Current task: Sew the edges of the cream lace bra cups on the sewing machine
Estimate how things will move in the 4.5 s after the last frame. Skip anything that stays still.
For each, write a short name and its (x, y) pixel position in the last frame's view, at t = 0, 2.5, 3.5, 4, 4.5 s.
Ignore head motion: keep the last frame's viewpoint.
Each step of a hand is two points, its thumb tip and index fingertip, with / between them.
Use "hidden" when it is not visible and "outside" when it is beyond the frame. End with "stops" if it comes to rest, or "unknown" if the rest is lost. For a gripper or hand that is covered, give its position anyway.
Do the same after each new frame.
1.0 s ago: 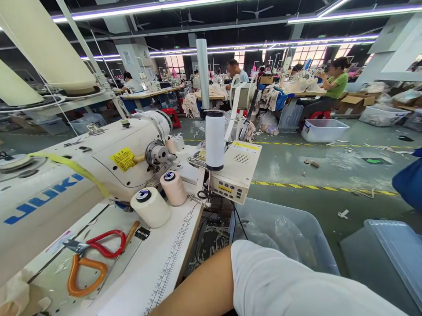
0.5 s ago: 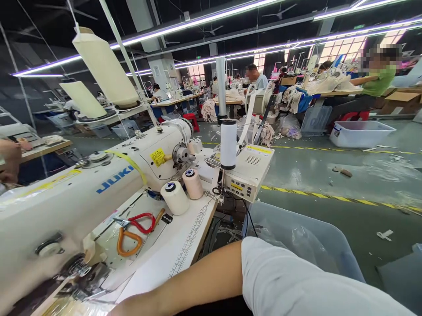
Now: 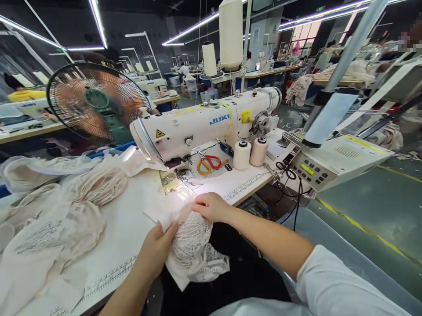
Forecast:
cream lace bra: (191, 241) (201, 223) (166, 219) (165, 221) (163, 222)

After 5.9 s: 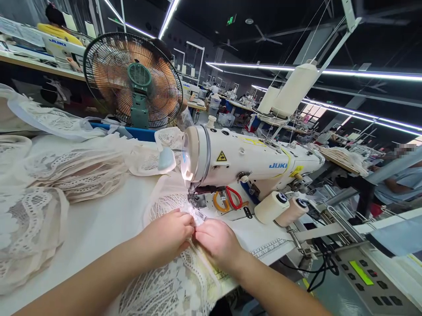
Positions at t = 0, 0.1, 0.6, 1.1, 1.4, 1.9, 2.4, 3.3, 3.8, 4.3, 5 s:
cream lace bra: (168, 263) (168, 264) (169, 260) (166, 253) (164, 256) (164, 253) (161, 257) (159, 246) (168, 260) (170, 261) (174, 260)
left hand: (186, 241)/(190, 244) (185, 237)/(191, 241) (186, 225)/(192, 224) (185, 215)/(188, 212) (184, 215)/(188, 210) (182, 212)/(185, 205) (187, 250)/(187, 246) (171, 170)/(169, 171) (161, 201)/(157, 199) unknown
right hand: (197, 241)/(193, 242) (197, 242)/(191, 239) (199, 238)/(190, 227) (199, 239)/(190, 225) (198, 239)/(190, 226) (198, 239)/(190, 229) (199, 260)/(199, 256) (197, 255)/(194, 241) (199, 253)/(191, 245) (199, 255)/(192, 252) (200, 256)/(192, 254)

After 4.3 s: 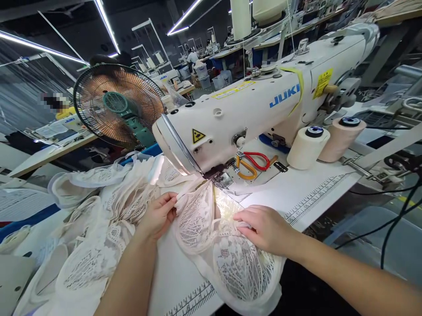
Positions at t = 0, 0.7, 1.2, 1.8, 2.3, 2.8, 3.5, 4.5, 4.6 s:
cream lace bra: (218, 239) (219, 238) (218, 236) (213, 236) (210, 237) (216, 227) (219, 222) stops
right hand: (241, 226)/(234, 226) (241, 227)/(234, 227) (241, 227)/(234, 226) (240, 224)/(232, 219) (229, 225)/(224, 200) (233, 217)/(226, 207) (228, 210)/(224, 199) (228, 207)/(225, 202) (227, 206)/(225, 202)

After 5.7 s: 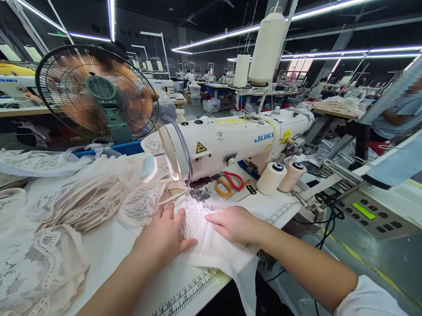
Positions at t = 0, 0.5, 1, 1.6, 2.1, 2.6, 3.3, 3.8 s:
cream lace bra: (191, 224) (183, 213) (178, 206) (174, 200) (171, 192) (166, 186) (163, 185) (161, 185)
left hand: (190, 237)/(181, 210) (180, 221)/(175, 195) (181, 227)/(184, 218) (193, 236)/(186, 213) (190, 228)/(185, 208) (179, 212)/(177, 197) (199, 230)/(203, 222) (194, 225)/(201, 220)
right hand: (214, 227)/(206, 222) (203, 220)/(199, 209) (200, 219)/(196, 204) (211, 221)/(205, 212) (226, 236)/(221, 237) (217, 232)/(213, 232) (211, 231)/(207, 226) (209, 228)/(203, 218)

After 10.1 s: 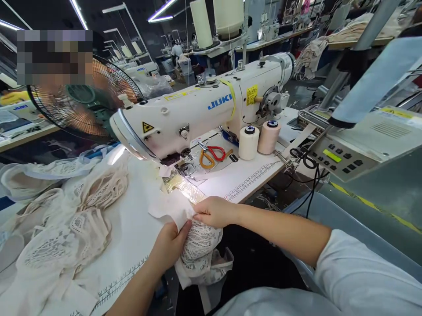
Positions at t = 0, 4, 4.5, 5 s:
cream lace bra: (196, 241) (153, 224) (165, 226) (167, 226)
right hand: (195, 219)/(206, 218) (164, 221)/(157, 226) (162, 219)/(154, 223) (166, 206)/(165, 221)

